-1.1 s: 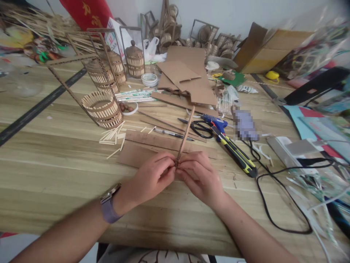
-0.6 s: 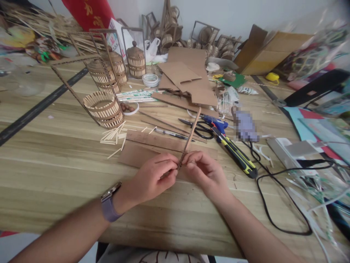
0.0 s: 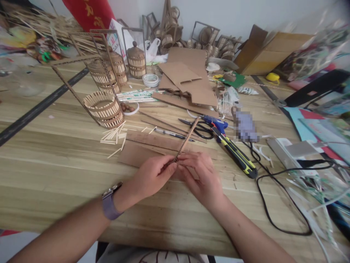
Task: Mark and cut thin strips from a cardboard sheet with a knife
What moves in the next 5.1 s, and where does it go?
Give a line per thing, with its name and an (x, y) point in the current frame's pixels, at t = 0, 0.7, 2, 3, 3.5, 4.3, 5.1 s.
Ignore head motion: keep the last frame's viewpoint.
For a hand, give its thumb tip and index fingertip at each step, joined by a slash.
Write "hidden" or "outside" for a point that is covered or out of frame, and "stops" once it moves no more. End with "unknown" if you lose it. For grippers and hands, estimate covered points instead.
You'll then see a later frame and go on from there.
left hand: (176, 164)/(176, 171) (177, 165)/(175, 178) (179, 167)/(175, 181) (176, 170)/(175, 181) (172, 170)/(171, 182) (176, 171)/(174, 182) (176, 166)/(173, 178)
right hand: (182, 165)/(179, 166) (183, 166)/(179, 167) (183, 167)/(178, 168) (182, 165)/(182, 165) (178, 168)/(177, 170) (182, 164)/(187, 162) (183, 165)/(181, 167)

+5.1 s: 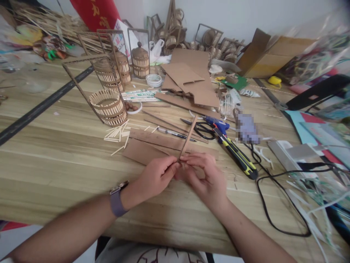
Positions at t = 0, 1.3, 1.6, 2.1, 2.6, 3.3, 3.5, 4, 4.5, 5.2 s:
thin brown cardboard strip: (187, 141) (191, 138) (190, 139) (185, 143) (188, 140) (191, 139) (192, 138) (190, 138) (188, 143) (182, 118)
left hand: (179, 165)/(175, 176) (179, 163)/(178, 172) (179, 163)/(179, 172) (182, 165)/(179, 175) (182, 164)/(182, 172) (181, 164)/(178, 173) (181, 164)/(178, 173) (181, 165)/(175, 175) (181, 167)/(172, 179) (182, 156)/(180, 156)
right hand: (186, 164)/(184, 165) (184, 162)/(181, 164) (187, 161)/(184, 162) (189, 160)/(186, 160) (182, 164)/(181, 165) (187, 161)/(184, 162) (186, 163)/(184, 162) (185, 165)/(186, 164) (189, 164)/(185, 155) (192, 156)/(185, 144)

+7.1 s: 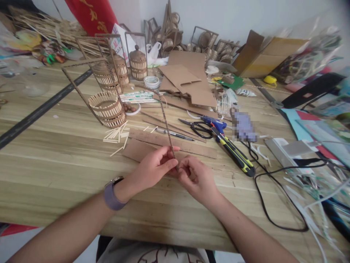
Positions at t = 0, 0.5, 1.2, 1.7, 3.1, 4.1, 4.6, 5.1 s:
thin brown cardboard strip: (168, 132) (181, 137) (171, 135) (168, 143) (177, 147) (193, 143) (190, 140) (186, 141)
left hand: (179, 160)/(180, 150) (179, 164)/(180, 168) (180, 158)/(180, 151) (182, 158)/(175, 169) (181, 174)/(177, 182) (174, 167)/(172, 176) (175, 166)/(171, 177) (174, 167)/(169, 177)
right hand: (183, 170)/(182, 174) (180, 177)/(182, 180) (177, 167)/(176, 171) (182, 164)/(183, 170) (184, 169)/(190, 167) (180, 168)/(176, 171) (179, 166)/(175, 167) (184, 164)/(181, 166)

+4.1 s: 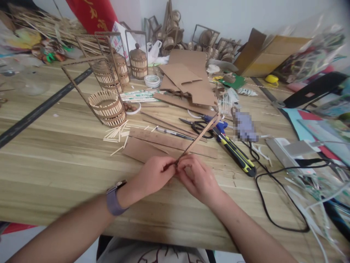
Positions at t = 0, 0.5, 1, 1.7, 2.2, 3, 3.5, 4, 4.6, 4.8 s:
thin brown cardboard strip: (194, 142) (191, 140) (187, 141) (187, 143) (183, 141) (189, 143) (187, 143) (193, 143) (185, 142) (185, 139)
left hand: (175, 167)/(173, 176) (176, 166)/(172, 176) (175, 167)/(170, 177) (175, 168)/(173, 177) (180, 165)/(177, 175) (173, 165)/(170, 176) (178, 165)/(174, 175) (175, 166)/(174, 176) (179, 164)/(177, 175) (179, 162)/(179, 172)
right hand: (181, 168)/(177, 170) (180, 166)/(175, 167) (184, 163)/(182, 165) (182, 167)/(176, 168) (181, 166)/(179, 168) (184, 164)/(181, 167) (181, 168)/(178, 170) (183, 166)/(179, 169) (181, 168)/(179, 171) (179, 167)/(177, 167)

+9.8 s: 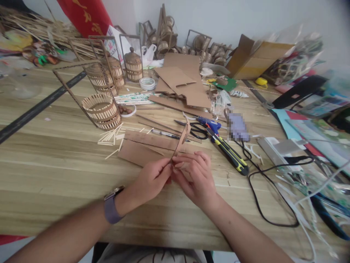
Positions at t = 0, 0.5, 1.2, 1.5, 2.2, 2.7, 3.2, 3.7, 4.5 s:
thin brown cardboard strip: (180, 144) (179, 147) (180, 144) (182, 146) (179, 143) (177, 147) (178, 145) (174, 149) (177, 148)

